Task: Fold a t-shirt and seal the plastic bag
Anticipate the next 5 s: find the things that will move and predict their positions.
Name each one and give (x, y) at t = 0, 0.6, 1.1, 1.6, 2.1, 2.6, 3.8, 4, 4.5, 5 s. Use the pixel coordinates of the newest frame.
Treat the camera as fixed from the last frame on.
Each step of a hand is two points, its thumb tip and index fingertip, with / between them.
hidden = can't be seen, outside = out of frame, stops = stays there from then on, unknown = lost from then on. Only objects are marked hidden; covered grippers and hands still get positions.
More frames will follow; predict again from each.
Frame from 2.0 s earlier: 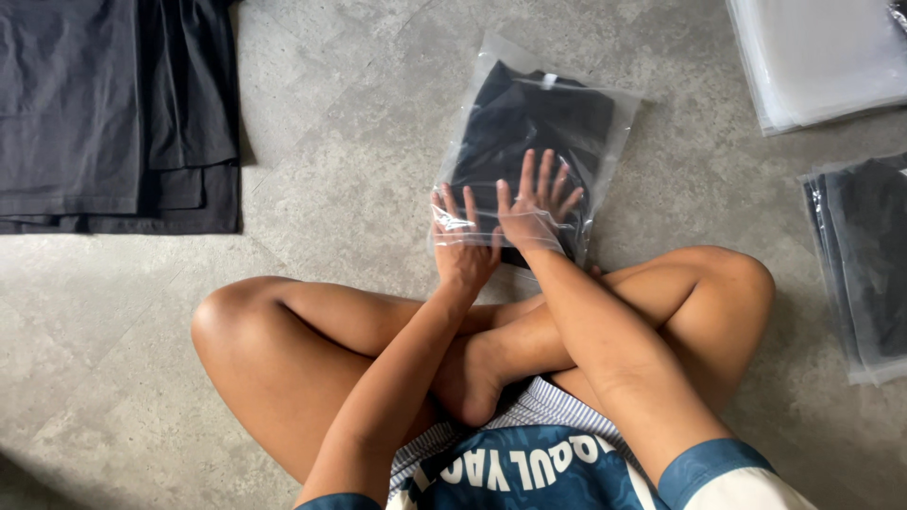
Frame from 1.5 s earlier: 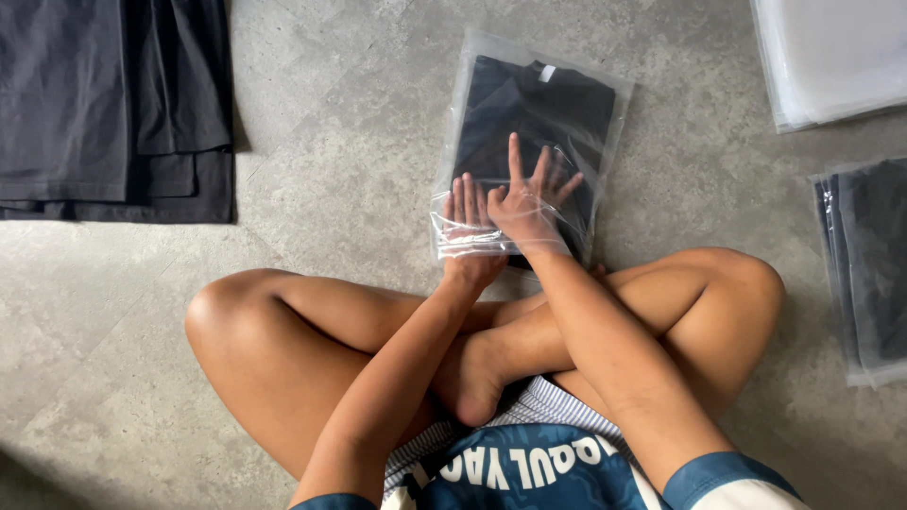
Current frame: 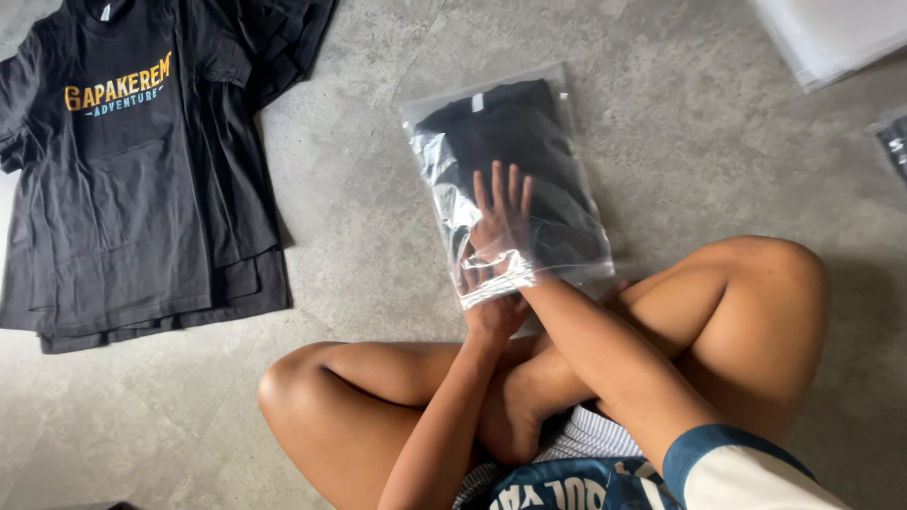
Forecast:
clear plastic bag with folded black t-shirt: (507, 181) (458, 180) (445, 171) (444, 160) (444, 168) (463, 165) (474, 168) (470, 171) (503, 183) (487, 186)
left hand: (536, 293)/(503, 245) (514, 294)/(479, 255) (452, 264)/(442, 226) (477, 275)/(456, 243) (396, 248)/(357, 225) (445, 256)/(403, 232) (453, 257)/(426, 226) (471, 268)/(442, 238) (469, 272)/(446, 234) (486, 280)/(441, 255)
right hand: (472, 225)/(475, 171) (485, 216)/(489, 181) (488, 225)/(484, 189) (528, 212)/(531, 174) (431, 266)/(421, 229) (475, 222)/(471, 193) (548, 186)/(558, 154) (476, 224)/(471, 192) (449, 244)/(438, 216) (478, 266)/(503, 214)

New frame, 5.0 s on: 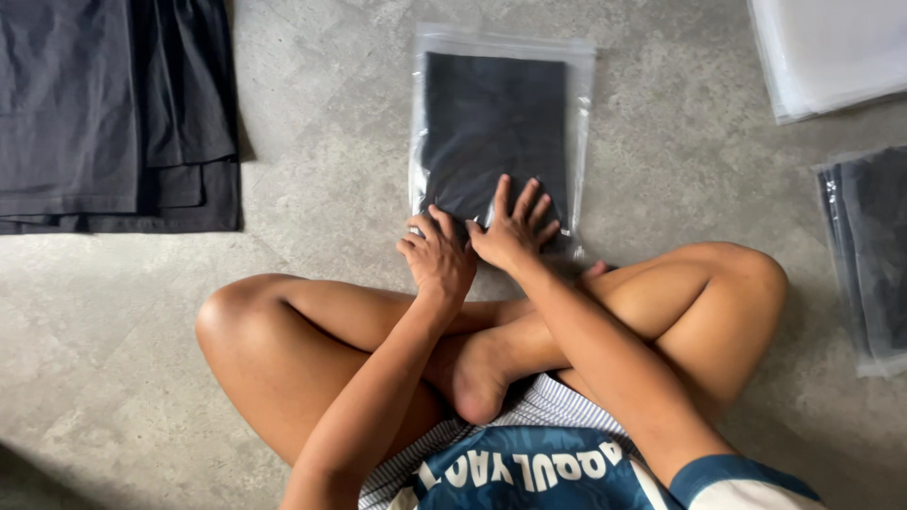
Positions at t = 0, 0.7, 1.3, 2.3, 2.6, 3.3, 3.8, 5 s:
clear plastic bag with folded black t-shirt: (496, 144) (456, 142) (470, 136) (481, 138) (485, 140) (488, 157) (487, 155) (481, 130)
left hand: (476, 242)/(433, 208) (452, 189)/(445, 150) (443, 213)/(393, 186) (434, 186)/(402, 155) (422, 198)/(397, 160) (488, 227)/(466, 223) (462, 177)/(445, 153) (391, 70)/(345, 52)
right hand: (469, 226)/(505, 179) (493, 197)/(520, 162) (528, 164)/(561, 136) (508, 102)/(524, 65) (474, 192)/(496, 148) (550, 156)/(574, 117) (537, 172)/(560, 135) (543, 169)/(581, 130)

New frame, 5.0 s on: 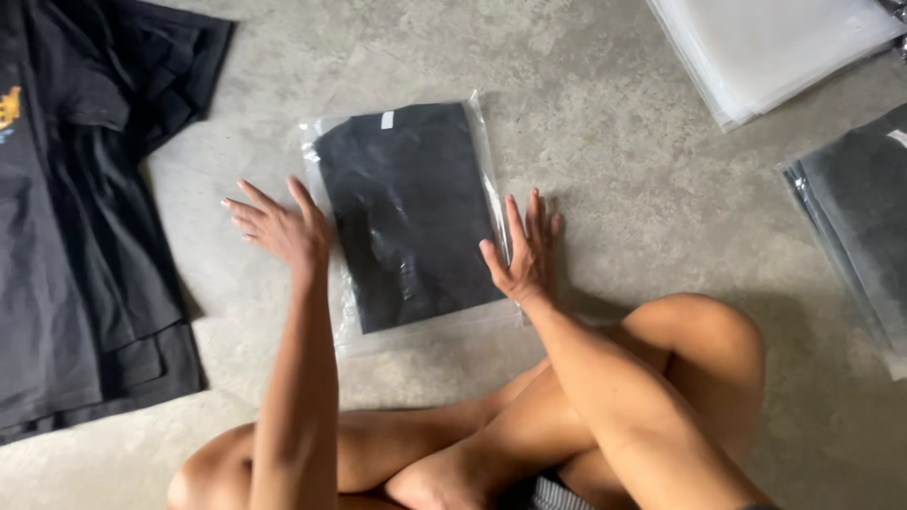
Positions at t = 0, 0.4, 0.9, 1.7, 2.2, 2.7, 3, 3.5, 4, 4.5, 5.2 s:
left hand: (305, 184)/(255, 180) (371, 311)/(311, 279) (368, 349)/(292, 307) (369, 341)/(284, 314) (372, 344)/(285, 315) (376, 345)/(288, 314) (377, 345)/(289, 315) (370, 342)/(290, 318) (374, 334)/(291, 313) stops
right hand: (479, 244)/(508, 196) (486, 236)/(512, 205) (457, 282)/(468, 232) (409, 344)/(379, 326) (398, 356)/(377, 334) (389, 358)/(376, 332) (388, 356)/(376, 331) (390, 354)/(377, 330) (432, 326)/(425, 303) (482, 300)/(482, 282) (522, 280)/(522, 262)

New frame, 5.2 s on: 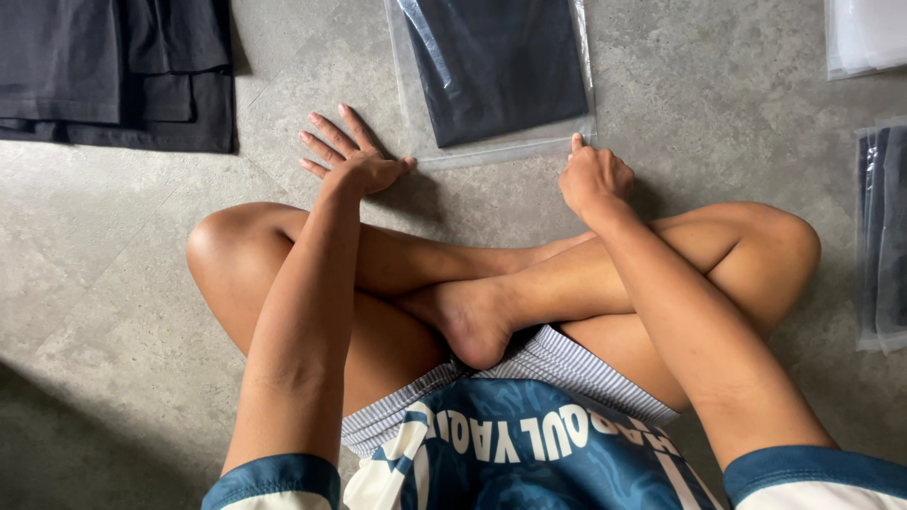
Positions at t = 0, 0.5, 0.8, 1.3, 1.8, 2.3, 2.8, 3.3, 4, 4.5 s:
clear plastic bag with folded black t-shirt: (495, 47) (494, 46) (493, 44) (490, 45) (484, 35) (484, 38) (482, 40) (483, 40) (476, 34) (493, 61)
left hand: (415, 160)/(341, 106) (415, 160)/(339, 107) (423, 152)/(337, 105) (415, 157)/(337, 105) (418, 151)/(340, 108) (418, 154)/(338, 105) (426, 148)/(337, 105) (431, 157)/(335, 105) (435, 154)/(426, 150) (389, 79)/(376, 97)
right hand: (576, 157)/(577, 145) (580, 148)/(578, 137) (578, 149)/(579, 138) (579, 146)/(574, 143) (572, 141)/(579, 143) (574, 142)/(580, 143) (555, 143)/(582, 141) (557, 146)/(585, 139) (576, 115)/(573, 119) (590, 123)/(598, 130)

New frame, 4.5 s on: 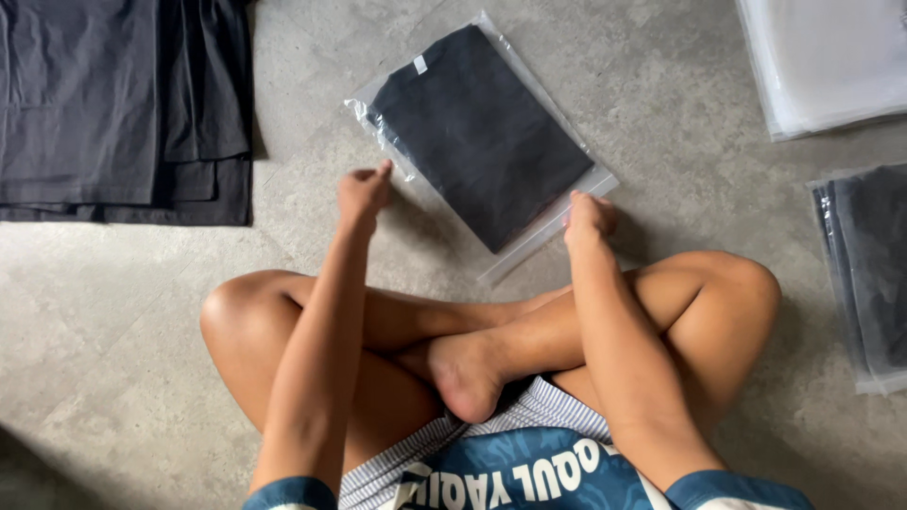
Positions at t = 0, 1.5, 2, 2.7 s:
clear plastic bag with folded black t-shirt: (482, 142) (461, 183) (456, 182) (765, 232)
left hand: (391, 161)/(380, 176) (371, 214)/(323, 195) (365, 168)/(352, 164) (657, 149)/(649, 146)
right hand: (571, 189)/(579, 195) (528, 226)/(545, 223) (532, 217)/(552, 203) (838, 332)/(869, 315)

